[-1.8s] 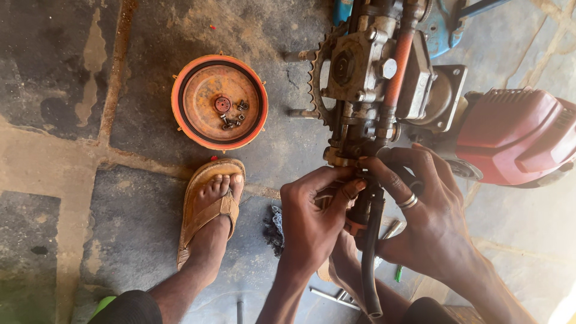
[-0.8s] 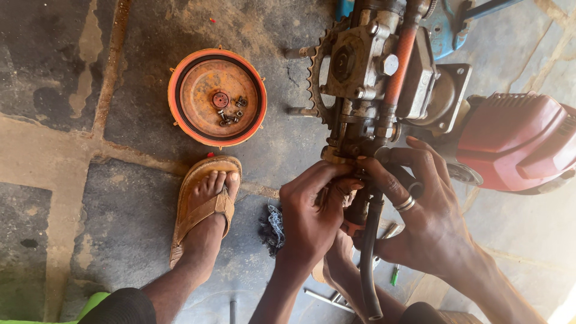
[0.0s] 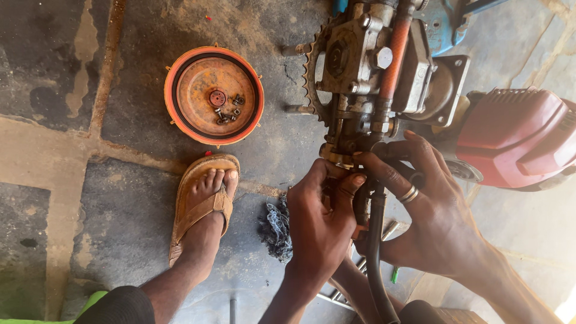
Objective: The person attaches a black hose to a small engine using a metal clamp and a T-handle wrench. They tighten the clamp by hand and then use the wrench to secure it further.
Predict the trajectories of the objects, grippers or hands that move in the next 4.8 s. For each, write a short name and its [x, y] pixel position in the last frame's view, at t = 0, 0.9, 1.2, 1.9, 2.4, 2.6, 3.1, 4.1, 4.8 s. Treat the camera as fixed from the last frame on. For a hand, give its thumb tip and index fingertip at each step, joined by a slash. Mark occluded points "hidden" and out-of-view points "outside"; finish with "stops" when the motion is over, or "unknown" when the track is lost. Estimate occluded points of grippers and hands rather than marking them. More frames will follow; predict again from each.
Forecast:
left hand: [360, 177]/[354, 181] [358, 184]/[356, 176] [357, 187]/[355, 179] [359, 186]/[355, 178] [356, 185]/[354, 182] [358, 185]/[351, 176] [355, 184]/[350, 178] [353, 185]/[350, 183] [349, 186]/[351, 185]
right hand: [366, 231]/[369, 156] [357, 229]/[369, 156] [358, 231]/[368, 156] [352, 225]/[366, 157] stops

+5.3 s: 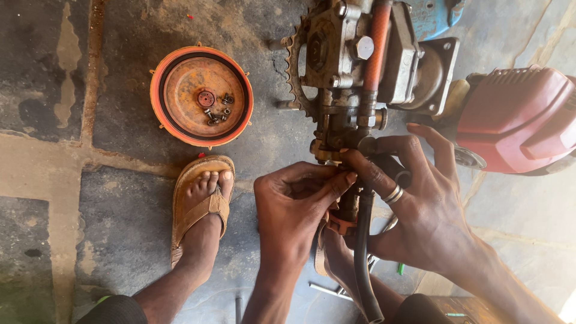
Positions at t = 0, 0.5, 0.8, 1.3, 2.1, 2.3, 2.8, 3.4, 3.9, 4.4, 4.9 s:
metal engine pump assembly with sprocket and black hose: [356, 67] [357, 70] [357, 63] [370, 70] [372, 78] [372, 81] [399, 99] [428, 124] [453, 140] [458, 151] [452, 142]
T-handle socket wrench: [340, 289] [340, 289] [340, 289] [340, 289] [340, 289] [340, 289] [340, 289] [340, 289] [379, 308] [381, 306] [378, 303]
left hand: [348, 179]/[342, 171] [345, 183]/[345, 170] [342, 181]/[338, 171] [366, 183]/[341, 152] [371, 271]/[398, 135] [385, 270]/[419, 133] [385, 273]/[440, 151] [410, 238]/[436, 158] [432, 230]/[474, 144] [432, 230]/[479, 133] [428, 231]/[474, 131]
right hand: [349, 217]/[353, 154] [346, 223]/[349, 154] [343, 224]/[346, 153] [355, 224]/[348, 161] [378, 233]/[403, 179] [387, 232]/[416, 179] [403, 250]/[453, 189] [358, 313]/[365, 305] [312, 297]/[323, 294] [325, 302]/[333, 297] [322, 300]/[331, 293]

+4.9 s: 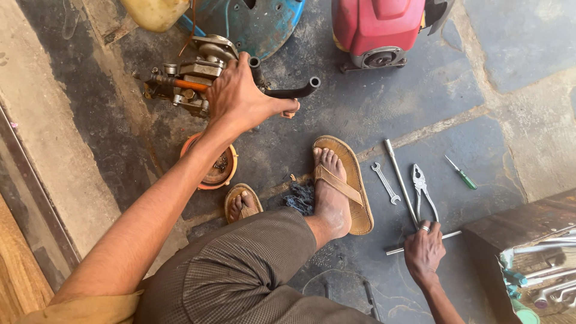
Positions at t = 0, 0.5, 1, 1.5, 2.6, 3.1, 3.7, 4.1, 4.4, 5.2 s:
metal engine pump assembly with sprocket and black hose: [195, 81] [189, 79] [182, 82] [182, 84] [179, 90] [178, 91] [185, 93] [183, 95] [184, 96] [188, 98]
T-handle socket wrench: [404, 193] [414, 200] [367, 197] [354, 161] [348, 145] [340, 141] [338, 140] [338, 137] [334, 141] [331, 137]
left hand: [291, 112]/[240, 52] [286, 111]/[236, 50] [286, 108]/[236, 46] [283, 108]/[237, 53] [278, 102]/[232, 60] [275, 101]/[233, 63] [282, 101]/[231, 58] [278, 99]/[232, 63] [276, 100]/[235, 68] [276, 100]/[239, 69]
right hand: [414, 236]/[422, 225] [433, 232]/[430, 226] [406, 242]/[401, 219] [377, 182]/[377, 167] [407, 173]/[421, 161] [390, 162]/[393, 141] [384, 153]/[400, 147] [400, 154]/[399, 137] [368, 173]/[379, 146] [356, 146]/[366, 149]

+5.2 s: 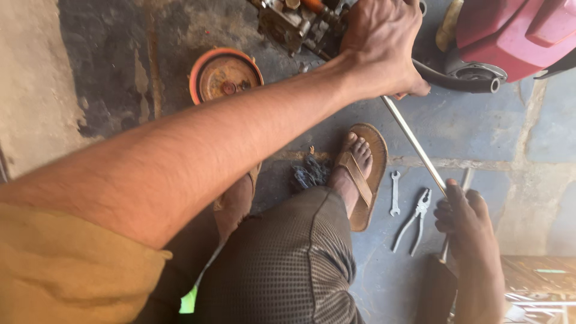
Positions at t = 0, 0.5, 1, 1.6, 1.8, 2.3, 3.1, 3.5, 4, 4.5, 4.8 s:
metal engine pump assembly with sprocket and black hose: [301, 14] [293, 25] [294, 29] [288, 29] [286, 33] [292, 34] [282, 38] [278, 39] [282, 37] [287, 40] [277, 42]
T-handle socket wrench: [420, 153] [424, 157] [421, 148] [421, 142] [426, 148] [420, 148] [417, 147] [418, 148] [418, 143] [433, 158] [419, 156]
left hand: [410, 85]/[394, 20] [407, 81]/[396, 53] [405, 79]/[399, 30] [408, 75]/[400, 22] [406, 76]/[395, 45] [403, 78]/[390, 37] [395, 77]/[382, 27] [394, 76]/[384, 34] [400, 74]/[387, 39] [392, 75]/[379, 63] [392, 77]/[378, 64]
right hand: [454, 180]/[457, 186] [452, 219]/[475, 193] [469, 174]/[457, 191] [484, 192]/[487, 178] [464, 210]/[477, 186] [449, 169]/[460, 203] [477, 205]/[473, 181] [454, 193]/[470, 194] [472, 168]/[453, 188] [467, 210]/[508, 193] [440, 193]/[479, 178]

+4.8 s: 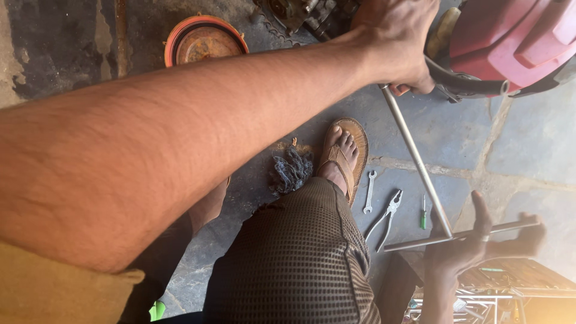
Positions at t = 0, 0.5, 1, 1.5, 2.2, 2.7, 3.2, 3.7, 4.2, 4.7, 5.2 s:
metal engine pump assembly with sprocket and black hose: [306, 13] [306, 15] [306, 16] [310, 15] outside outside outside outside outside outside outside
T-handle socket wrench: [419, 166] [410, 158] [416, 160] [421, 161] [383, 208] [391, 214] [386, 199] [396, 191] [411, 173] [397, 172] [394, 176]
left hand: [422, 82]/[412, 64] [421, 80]/[416, 47] [416, 83]/[412, 50] [421, 82]/[424, 16] [409, 114]/outside [397, 138]/[428, 20] [410, 131]/[438, 21] [419, 125]/[441, 22] [417, 121]/[434, 25] [418, 122]/[438, 23] [407, 124]/[431, 21]
right hand: [434, 205]/[474, 197] [439, 194]/[412, 210] [429, 230]/[450, 209] [454, 200]/[440, 204] [413, 264]/[395, 261] [415, 260]/[416, 253] [417, 244]/[419, 235] [430, 237]/[437, 225] [438, 214]/[455, 199] [423, 209]/[438, 192] [440, 211]/[428, 208]

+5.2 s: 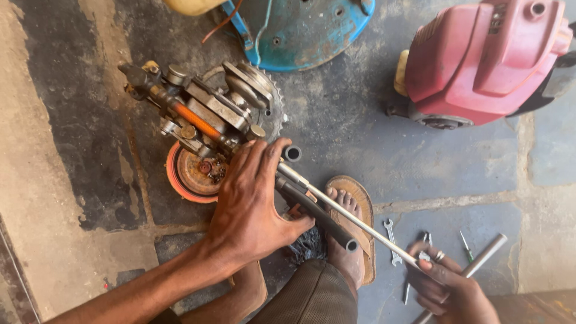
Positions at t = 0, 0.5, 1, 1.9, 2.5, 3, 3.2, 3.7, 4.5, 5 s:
metal engine pump assembly with sprocket and black hose: [206, 115] [209, 115] [208, 117] [208, 114] [211, 107] [215, 101] [212, 105] [208, 109] [200, 111] [202, 115]
T-handle socket wrench: [367, 229] [379, 231] [365, 229] [360, 229] [357, 232] [356, 231] [355, 232] [352, 229] [364, 240] [365, 238]
left hand: [311, 219]/[281, 139] [308, 217]/[283, 143] [308, 218]/[282, 140] [310, 214]/[279, 137] [301, 214]/[280, 135] [297, 220]/[262, 136] [300, 218]/[260, 143] [296, 206]/[258, 150] [295, 204]/[254, 154] [293, 202]/[256, 155]
right hand: [424, 257]/[412, 256] [489, 278]/[485, 271] [427, 292]/[442, 249] [401, 264]/[404, 259] [398, 270]/[401, 267] [398, 275]/[402, 271] [397, 275]/[401, 271] [397, 268]/[409, 259] [420, 276]/[423, 281] [438, 277]/[429, 295]

